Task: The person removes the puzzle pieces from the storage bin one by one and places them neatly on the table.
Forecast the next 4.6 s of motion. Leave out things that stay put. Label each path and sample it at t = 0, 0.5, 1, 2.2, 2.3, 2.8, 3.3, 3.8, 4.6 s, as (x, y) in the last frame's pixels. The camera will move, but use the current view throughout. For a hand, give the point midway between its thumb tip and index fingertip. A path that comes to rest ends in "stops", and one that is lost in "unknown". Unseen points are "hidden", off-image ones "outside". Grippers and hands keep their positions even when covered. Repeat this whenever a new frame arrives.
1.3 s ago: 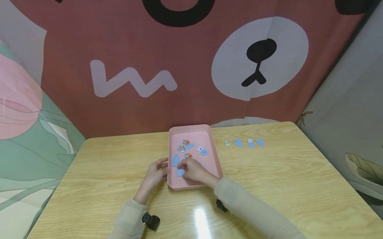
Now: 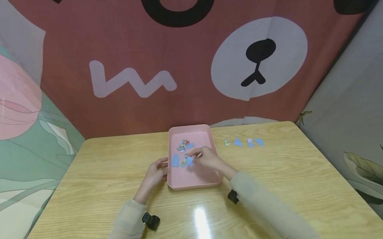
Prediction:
small square blue puzzle piece: (190, 161) (217, 138) (238, 132) (269, 137) (271, 138) (270, 140) (272, 142) stops
right hand: (193, 159) (220, 136) (241, 130) (273, 137) (274, 138) (274, 140) (277, 142) (268, 137) (202, 148)

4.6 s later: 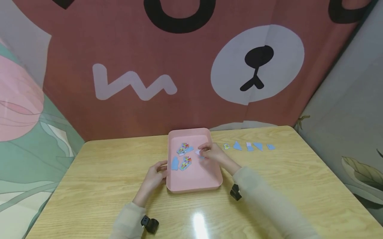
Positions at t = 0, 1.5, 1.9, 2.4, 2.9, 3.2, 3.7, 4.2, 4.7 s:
multicolored patterned puzzle piece: (186, 163) (184, 165) (185, 165) (189, 163) (205, 147) (220, 146) (230, 154) (231, 160) (231, 160)
right hand: (201, 151) (188, 164) (188, 164) (193, 161) (210, 148) (224, 147) (234, 155) (235, 159) (235, 161)

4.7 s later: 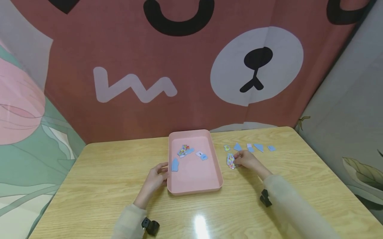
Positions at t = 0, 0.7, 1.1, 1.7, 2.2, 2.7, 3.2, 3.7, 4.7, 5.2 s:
long plain blue puzzle piece: (175, 165) (175, 165) (175, 165) (175, 165) (175, 165) (174, 165) (174, 166) (177, 163) (207, 151) (223, 152)
right hand: (236, 162) (217, 152) (193, 157) (183, 163) (181, 163) (179, 166) (178, 166) (179, 163) (209, 147) (225, 149)

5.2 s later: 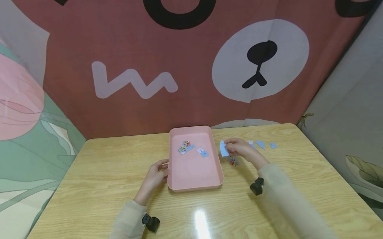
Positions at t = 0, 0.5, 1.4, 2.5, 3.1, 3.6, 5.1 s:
long plain blue puzzle piece: (224, 149) (234, 153) (244, 157) stops
right hand: (226, 146) (237, 150) (248, 154) (231, 145) (204, 147) (204, 150) (205, 150)

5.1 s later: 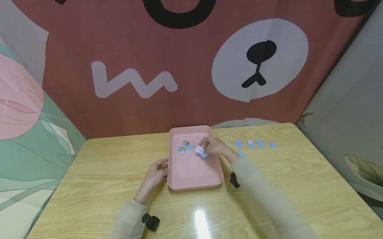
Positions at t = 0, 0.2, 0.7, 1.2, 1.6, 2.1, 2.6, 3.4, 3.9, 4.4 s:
white and blue puzzle piece: (202, 152) (207, 149) (233, 146) (251, 152) (255, 155) stops
right hand: (204, 150) (209, 146) (235, 142) (254, 150) (260, 152) (261, 154) (256, 149) (218, 133) (199, 135) (192, 138)

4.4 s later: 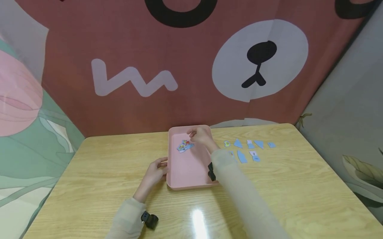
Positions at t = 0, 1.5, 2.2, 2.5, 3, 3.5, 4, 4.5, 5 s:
multicolored patterned puzzle piece: (183, 145) (180, 146) (179, 146) (178, 147) (180, 150) (186, 151) (197, 136) (221, 135) (244, 141)
right hand: (191, 137) (183, 145) (183, 145) (182, 147) (183, 148) (190, 149) (199, 133) (221, 131) (245, 136)

